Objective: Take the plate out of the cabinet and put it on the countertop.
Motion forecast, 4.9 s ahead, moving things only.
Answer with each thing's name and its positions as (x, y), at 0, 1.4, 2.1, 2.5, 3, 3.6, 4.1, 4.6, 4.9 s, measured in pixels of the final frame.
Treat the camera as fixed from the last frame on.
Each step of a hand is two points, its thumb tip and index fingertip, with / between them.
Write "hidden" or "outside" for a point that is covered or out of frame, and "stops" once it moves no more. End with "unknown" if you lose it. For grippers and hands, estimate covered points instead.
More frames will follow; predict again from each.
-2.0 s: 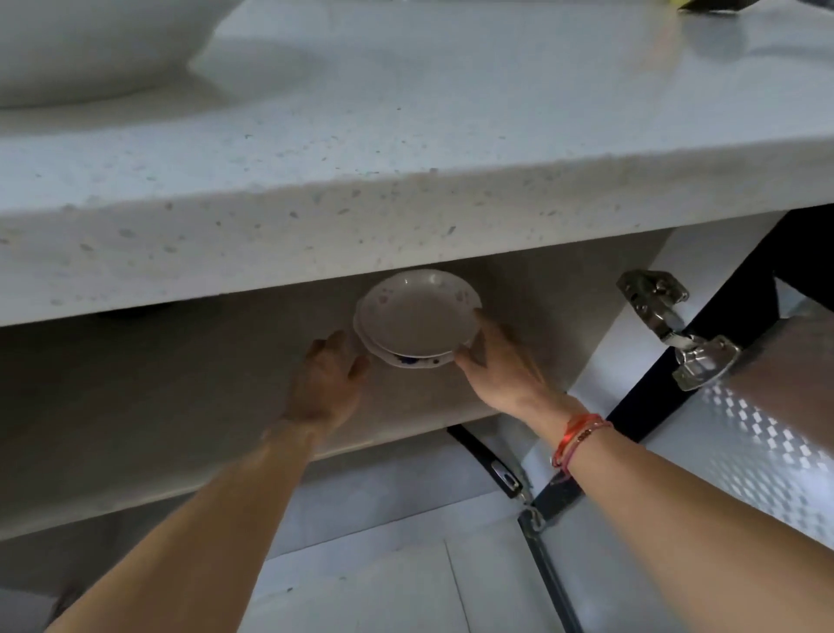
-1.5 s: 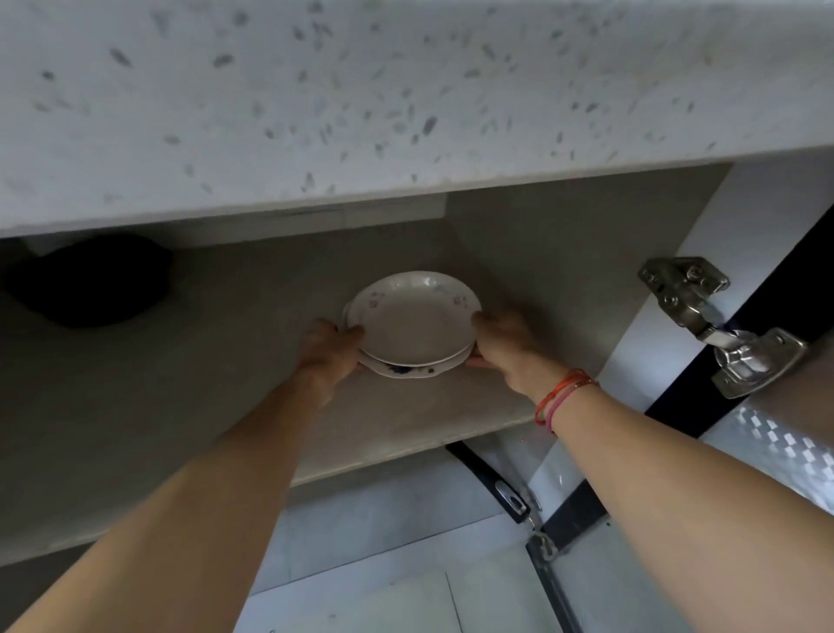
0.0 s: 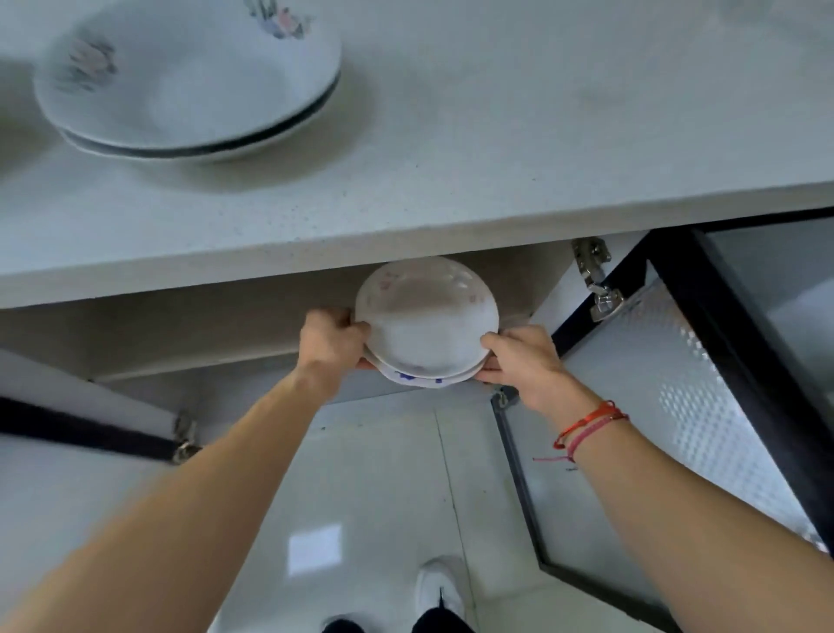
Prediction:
small white plate with pink flowers: (426, 317) (493, 137) (520, 48) (511, 60) (511, 62) (522, 55) stops
scalloped plate with blue flowers: (424, 380) (471, 361) (498, 226) (495, 227) (491, 228) (502, 196) stops
left hand: (360, 337)/(373, 329) (289, 157)/(338, 124) (407, 40)/(417, 65) (409, 55)/(413, 83) (422, 36)/(418, 68) outside unknown
right hand: (482, 346)/(475, 345) (689, 200)/(645, 186) (640, 61)/(619, 48) (615, 72)/(614, 41) (617, 62)/(611, 57) outside unknown

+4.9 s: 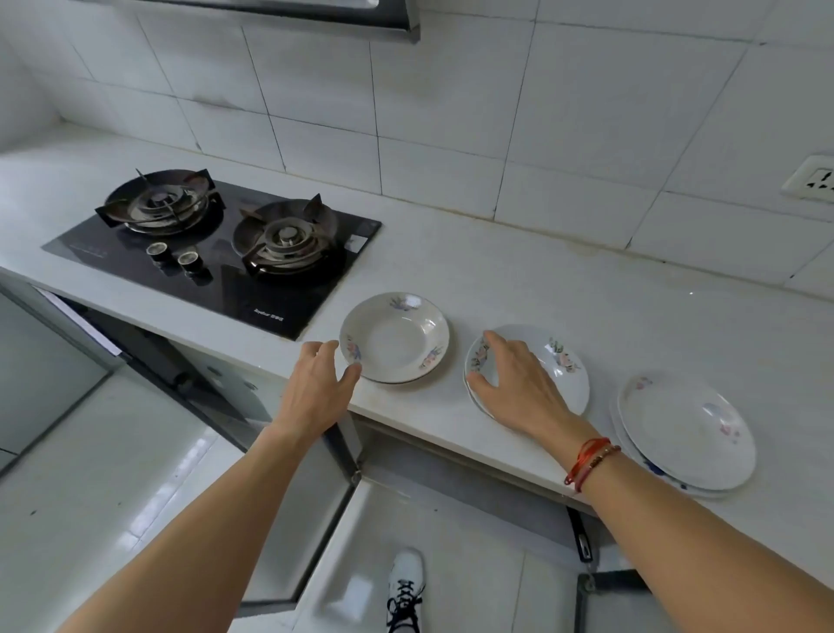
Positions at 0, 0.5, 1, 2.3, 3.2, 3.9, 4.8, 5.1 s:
white plate with blue and orange flowers: (395, 337) (395, 337) (393, 336) (423, 266) (431, 262) stops
left hand: (358, 359)/(338, 338) (347, 327)/(336, 320) (343, 324)/(344, 328) (370, 252)/(377, 253) (385, 248)/(391, 250) (438, 261)/(427, 250) (485, 345)/(469, 346) (485, 347)/(470, 352)
right hand: (470, 369)/(487, 329) (437, 325)/(448, 315) (439, 331)/(449, 338) (466, 267)/(464, 268) (476, 265)/(478, 265) (529, 275)/(541, 265) (589, 374)/(598, 375) (585, 386)/(581, 390)

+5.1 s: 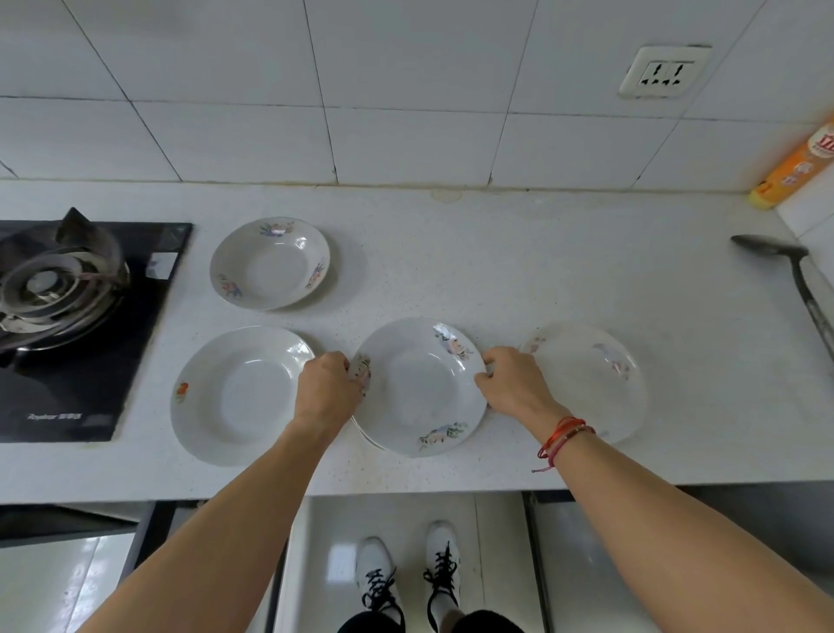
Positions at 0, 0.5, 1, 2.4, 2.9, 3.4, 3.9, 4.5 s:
bluish white plate with rose sprigs: (418, 385) (420, 374) (423, 292) (410, 260) stops
left hand: (364, 371)/(348, 382) (365, 357)/(351, 360) (366, 275)/(355, 272) (371, 240)/(352, 237) (412, 269)/(393, 252) (508, 317)/(489, 298) (547, 347)/(526, 332) (520, 351)/(532, 347)
right hand: (483, 376)/(481, 379) (490, 363)/(489, 371) (489, 283)/(485, 291) (467, 253)/(478, 236) (534, 281)/(546, 254) (645, 357)/(663, 329) (655, 398)/(665, 380) (655, 400)/(643, 395)

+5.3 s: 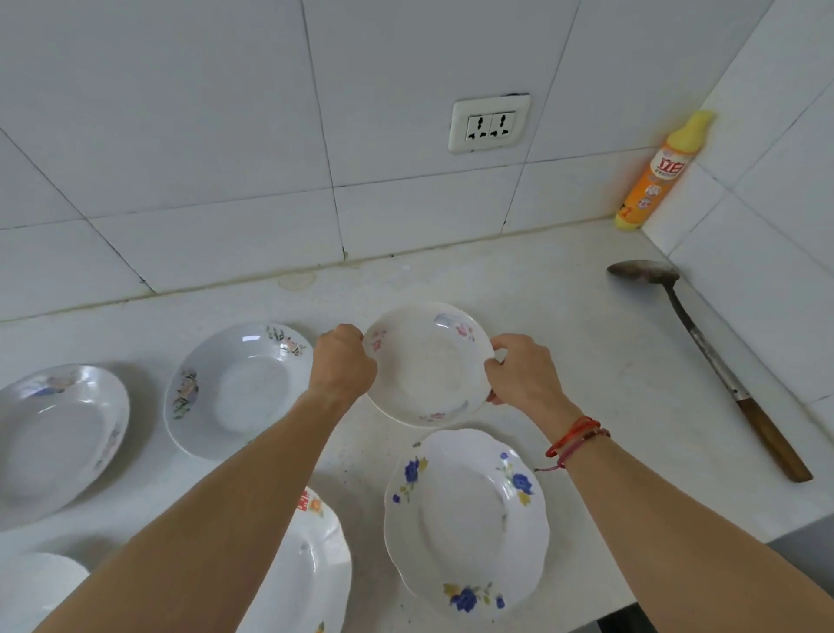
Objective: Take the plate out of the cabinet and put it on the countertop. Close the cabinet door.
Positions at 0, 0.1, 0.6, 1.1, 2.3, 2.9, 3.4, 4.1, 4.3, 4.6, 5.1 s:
left hand: (355, 364)/(363, 362) (353, 359)/(362, 359) (350, 352)/(360, 354) (361, 354)/(348, 339) (162, 610)/(95, 535) outside outside outside outside outside outside
right hand: (498, 363)/(484, 352) (491, 358)/(478, 349) (478, 354)/(465, 345) (461, 355)/(474, 335) (334, 526)/(352, 437) outside outside outside outside outside outside

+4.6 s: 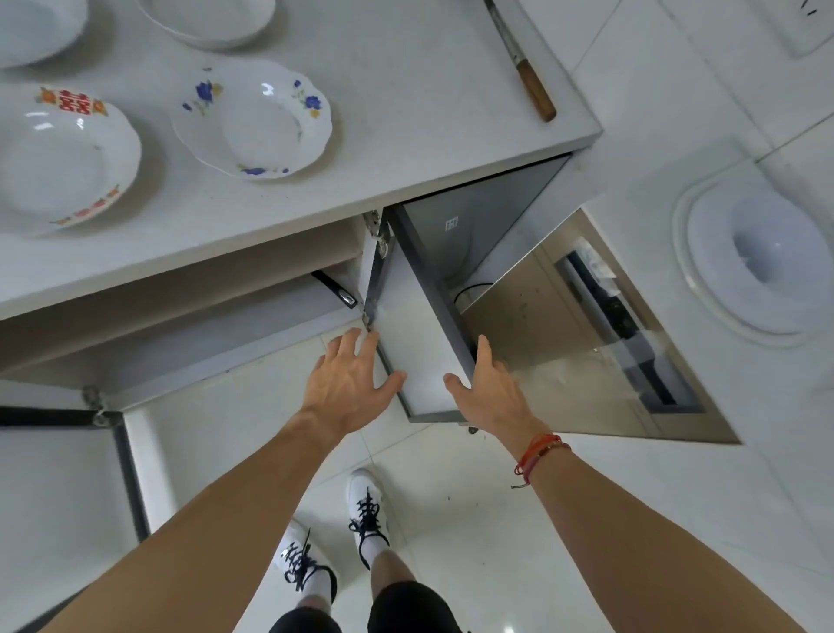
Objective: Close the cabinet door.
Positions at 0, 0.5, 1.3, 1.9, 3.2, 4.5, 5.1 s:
black-framed grey cabinet door: (424, 326) (418, 331) (378, 311) (367, 287) (361, 282) stops
black-framed grey cabinet door: (63, 509) (63, 509) (63, 509) (63, 509) (63, 509) (68, 420) (94, 383)
left hand: (401, 369)/(371, 329) (367, 382)/(336, 344) (299, 425)/(307, 406) (204, 393)/(218, 381) outside (1, 508)/(12, 518) (78, 393)/(79, 386)
right hand: (449, 374)/(484, 334) (442, 389)/(455, 349) (304, 396)/(309, 370) (232, 372)/(254, 352) outside (35, 531)/(26, 520) (112, 397)/(118, 360)

